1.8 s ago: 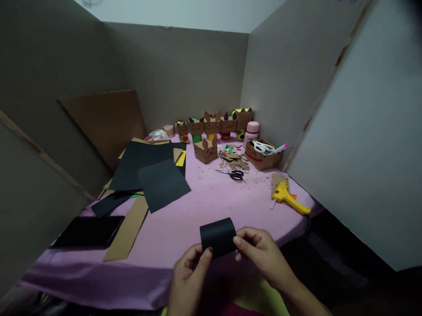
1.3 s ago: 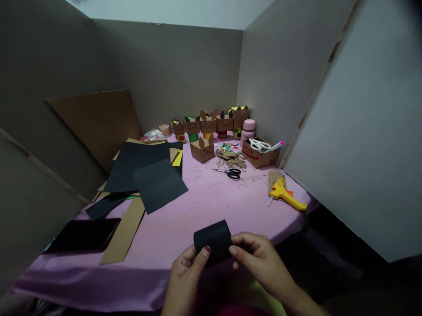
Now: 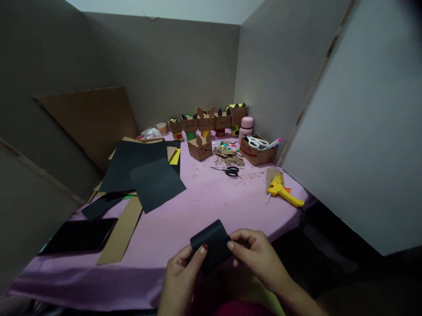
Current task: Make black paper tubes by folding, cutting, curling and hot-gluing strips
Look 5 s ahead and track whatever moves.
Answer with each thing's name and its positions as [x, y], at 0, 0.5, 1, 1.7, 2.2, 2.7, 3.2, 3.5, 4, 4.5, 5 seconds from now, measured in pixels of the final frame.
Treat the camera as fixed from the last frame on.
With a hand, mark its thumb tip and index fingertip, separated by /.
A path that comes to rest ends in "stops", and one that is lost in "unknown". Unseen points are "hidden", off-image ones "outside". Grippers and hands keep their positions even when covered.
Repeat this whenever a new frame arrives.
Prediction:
black paper strip: [211, 243] [212, 242] [212, 242] [217, 240] [216, 240] [216, 241] [215, 238] [215, 237] [214, 236] stops
left hand: [208, 247]/[210, 237] [210, 247]/[214, 242] [212, 249]/[216, 249] [211, 250]/[213, 249] [207, 247]/[208, 241] [208, 246]/[209, 240] [208, 246]/[209, 244] [208, 245]/[208, 243] [209, 247]/[209, 243] [211, 248]/[210, 246] [209, 244]/[207, 249]
right hand: [226, 243]/[224, 247] [226, 242]/[225, 246] [227, 239]/[227, 247] [232, 234]/[232, 246] [230, 235]/[231, 246] [230, 236]/[226, 235] [229, 236]/[227, 234] [230, 235]/[228, 232] [229, 236]/[226, 235] [231, 234]/[229, 239] [231, 233]/[229, 237]

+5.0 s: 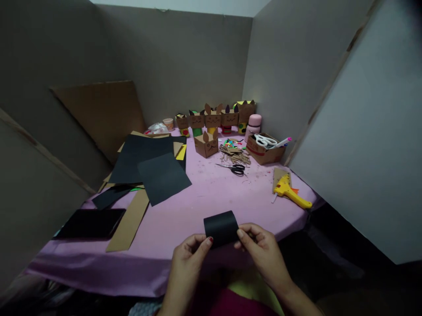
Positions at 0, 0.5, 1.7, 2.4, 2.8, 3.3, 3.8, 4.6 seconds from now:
black paper strip: [221, 229] [220, 225] [218, 228] [220, 229] [220, 227] [216, 227] [215, 232] [210, 229]
left hand: [215, 239]/[212, 243] [209, 240]/[207, 243] [207, 231]/[206, 239] [214, 235]/[214, 243] [210, 235]/[211, 228] [217, 236]/[212, 237] [215, 236]/[210, 235] [214, 240]/[210, 240]
right hand: [237, 229]/[234, 233] [242, 249]/[227, 240] [232, 223]/[233, 230] [234, 224]/[233, 231] [235, 225]/[234, 233] [231, 230]/[229, 235] [234, 225]/[226, 234] [234, 234]/[225, 223]

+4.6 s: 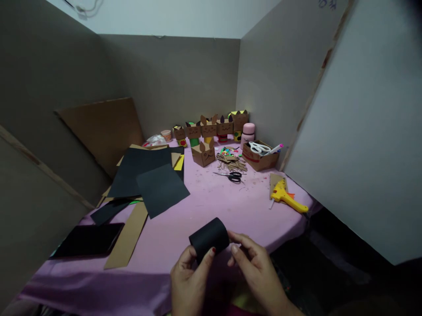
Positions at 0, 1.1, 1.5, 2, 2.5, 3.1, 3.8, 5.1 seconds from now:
black paper strip: [209, 239] [212, 240] [217, 238] [220, 239] [220, 241] [223, 227] [225, 233] [223, 245]
left hand: [214, 251]/[209, 251] [219, 253]/[213, 250] [219, 249]/[216, 247] [214, 250]/[214, 248] [209, 242]/[208, 249] [213, 241]/[211, 244] [211, 244]/[209, 247] [214, 258]/[214, 243]
right hand: [232, 243]/[224, 232] [233, 238]/[230, 242] [235, 237]/[235, 242] [236, 236]/[237, 241] [234, 232]/[236, 238] [241, 246]/[232, 245] [240, 242]/[236, 246] [239, 234]/[240, 241]

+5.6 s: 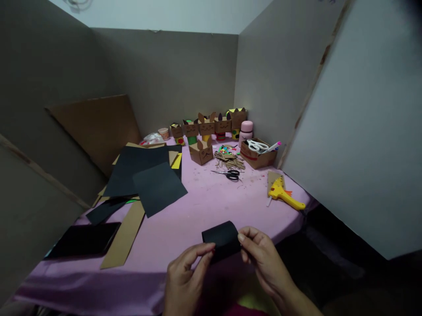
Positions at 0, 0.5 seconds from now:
left hand: [210, 253]/[214, 248] [209, 244]/[209, 242]

